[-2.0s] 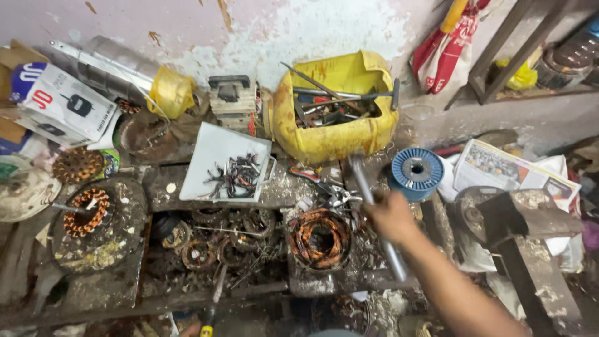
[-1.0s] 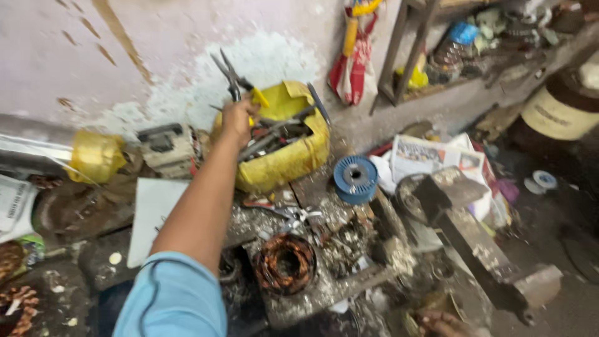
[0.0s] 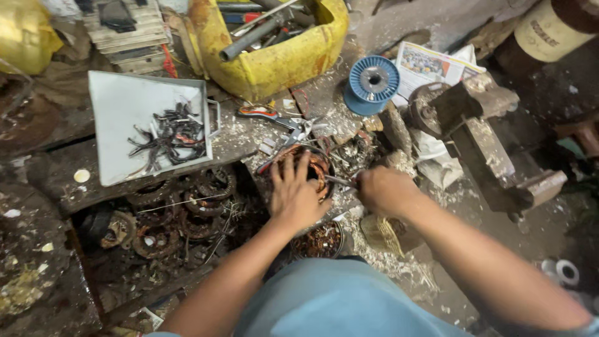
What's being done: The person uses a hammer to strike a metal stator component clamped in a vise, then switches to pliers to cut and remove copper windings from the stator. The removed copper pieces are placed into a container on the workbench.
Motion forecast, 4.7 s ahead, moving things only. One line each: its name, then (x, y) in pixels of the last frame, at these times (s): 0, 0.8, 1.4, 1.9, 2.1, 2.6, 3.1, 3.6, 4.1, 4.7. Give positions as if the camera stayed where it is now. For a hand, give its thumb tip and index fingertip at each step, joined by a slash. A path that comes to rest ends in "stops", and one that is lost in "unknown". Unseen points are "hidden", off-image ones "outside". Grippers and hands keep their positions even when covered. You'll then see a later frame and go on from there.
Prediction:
yellow-handled long-nose pliers: (356, 184) (346, 187) (347, 188) (371, 189) (362, 191) (342, 188) (351, 197) (374, 213) (389, 205) (340, 222)
round stator with copper windings: (305, 175) (309, 175) (305, 176) (305, 181) (306, 186) (312, 187) (311, 186) (309, 185) (312, 183) (310, 178)
left hand: (330, 204)/(312, 192) (320, 193)/(315, 188) (320, 197)/(312, 189) (319, 182)/(304, 184) (319, 183)/(303, 185) (322, 186)/(309, 186) (318, 185)/(306, 187) (321, 184)/(304, 173) (324, 187)/(306, 182) (321, 179)/(307, 179)
right hand: (362, 190)/(369, 188) (350, 195)/(357, 194) (339, 194)/(347, 195) (372, 196)/(381, 196) (366, 195)/(382, 187) (351, 196)/(359, 197) (358, 203)/(373, 204) (381, 218)/(382, 215) (409, 240)/(383, 217) (378, 236)/(344, 230)

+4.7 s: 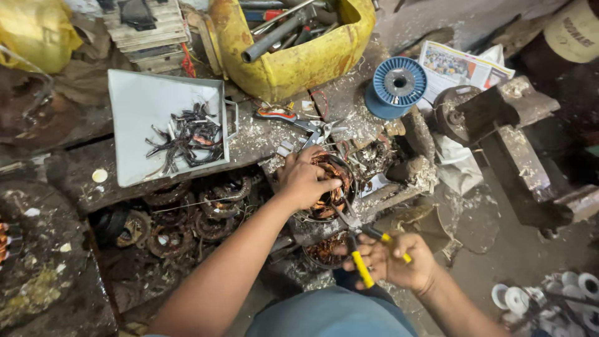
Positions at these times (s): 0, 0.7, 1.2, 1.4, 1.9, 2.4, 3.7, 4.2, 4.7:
yellow-handled long-nose pliers: (360, 234) (338, 239) (339, 233) (343, 235) (350, 241) (349, 236) (379, 207) (363, 201) (363, 211)
left hand: (339, 188)/(324, 187) (340, 191)/(327, 184) (333, 194)/(321, 183) (334, 191)/(321, 176) (328, 179)/(321, 174) (331, 177)/(322, 172) (312, 160)/(309, 170) (311, 146)/(298, 149) (305, 151)/(290, 157)
right hand: (401, 251)/(365, 243) (342, 263)/(338, 244) (330, 255)/(334, 235) (341, 270)/(338, 232) (366, 268)/(351, 252) (371, 259)/(346, 249) (397, 229)/(394, 231) (388, 215)/(377, 207) (365, 216)/(369, 215)

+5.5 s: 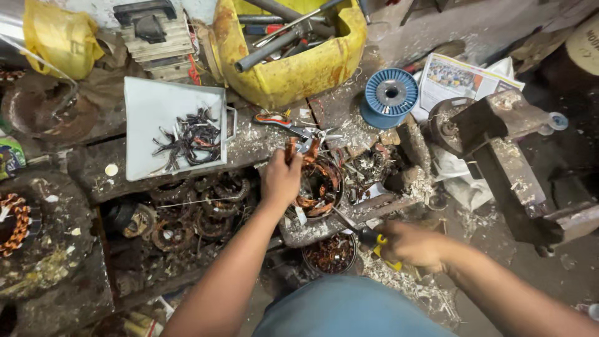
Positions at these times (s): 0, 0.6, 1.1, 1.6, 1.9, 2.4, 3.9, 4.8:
yellow-handled long-nose pliers: (365, 235) (351, 242) (348, 241) (352, 240) (352, 234) (349, 229) (335, 236) (331, 230)
round stator with copper windings: (315, 186) (309, 191) (310, 187) (307, 186) (306, 185) (304, 181) (310, 182) (304, 189)
left hand: (299, 154)/(287, 156) (309, 154)/(298, 152) (304, 161)/(300, 151) (297, 160)/(297, 155) (297, 158)/(296, 147) (294, 160)/(291, 149) (306, 154)/(303, 151) (310, 179)/(306, 164)
right hand: (386, 259)/(367, 239) (360, 266)/(340, 243) (359, 256)/(347, 245) (362, 263)/(360, 247) (366, 245)/(355, 242) (352, 241)/(344, 232) (336, 263)/(332, 239) (327, 253)/(322, 245)

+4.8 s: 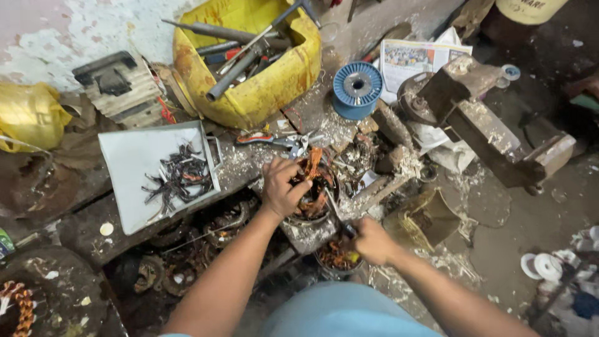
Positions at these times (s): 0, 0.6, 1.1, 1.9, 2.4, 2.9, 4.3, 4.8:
yellow-handled long-nose pliers: (345, 227) (374, 219) (340, 178) (362, 217) (361, 214) (345, 231) (368, 231) (342, 228)
round stator with copper windings: (309, 196) (314, 187) (319, 196) (320, 188) (318, 197) (316, 199) (315, 192) (304, 187)
left hand: (312, 184)/(304, 171) (337, 201)/(327, 199) (325, 182)/(318, 174) (320, 181)/(314, 177) (316, 187)/(307, 183) (318, 189)/(307, 185) (322, 201)/(311, 186) (326, 207)/(316, 194)
right hand: (347, 250)/(341, 244) (389, 229)/(386, 215) (370, 222)/(366, 203) (366, 233)/(369, 225) (371, 229)/(374, 223) (339, 251)/(344, 239) (386, 249)/(370, 227) (354, 239)/(355, 238)

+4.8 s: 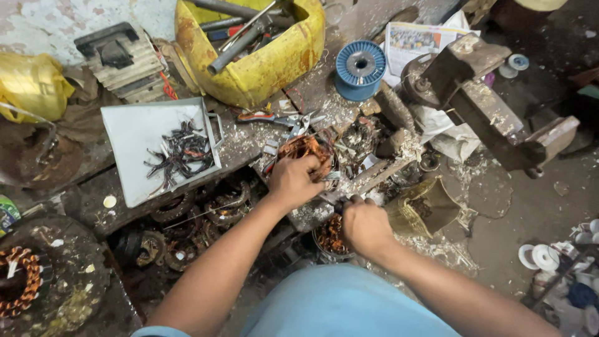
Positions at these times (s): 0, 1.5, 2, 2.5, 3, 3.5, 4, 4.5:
yellow-handled long-nose pliers: (341, 206) (390, 228) (373, 210) (365, 175) (369, 171) (369, 176) (370, 185) (360, 165)
round stator with copper windings: (304, 166) (309, 170) (309, 166) (305, 161) (313, 165) (316, 164) (315, 165) (318, 169)
bundle of cut copper wire: (301, 150) (292, 84) (276, 107) stops
left hand: (324, 183)/(315, 171) (294, 112)/(301, 95) (328, 185)/(309, 176) (332, 204)/(315, 182) (329, 199)/(313, 136) (326, 199)/(316, 142) (322, 201)/(314, 147) (318, 209)/(309, 156)
right hand: (352, 217)/(354, 217) (389, 243)/(386, 240) (382, 233)/(372, 221) (380, 190)/(383, 189) (377, 179)/(386, 181) (373, 182)/(377, 186) (381, 193)/(381, 187) (350, 189)/(348, 180)

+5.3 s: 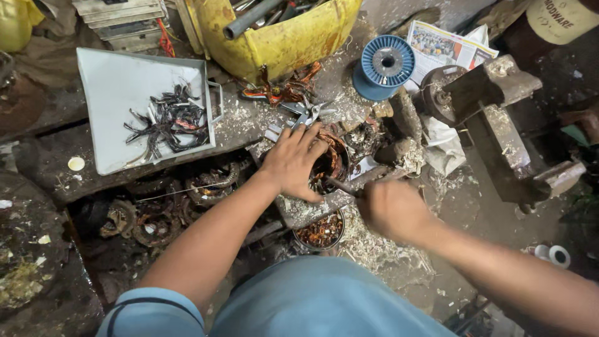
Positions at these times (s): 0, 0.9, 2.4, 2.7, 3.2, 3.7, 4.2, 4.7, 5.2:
yellow-handled long-nose pliers: (358, 195) (356, 199) (360, 206) (356, 193) (354, 201) (365, 186) (349, 194) (351, 194) (366, 217)
left hand: (316, 202)/(321, 143) (316, 201)/(322, 143) (325, 190)/(315, 133) (321, 179)/(313, 126) (322, 178)/(316, 120) (320, 178)/(314, 122) (318, 178)/(314, 126) (320, 181)/(315, 125) (337, 189)/(326, 123)
right hand: (361, 199)/(375, 203) (365, 220)/(357, 192) (365, 210)/(371, 214) (362, 198)/(379, 205) (356, 203)/(366, 207) (370, 192)/(382, 202) (355, 208)/(364, 214) (350, 200)/(358, 204) (374, 219)/(379, 221)

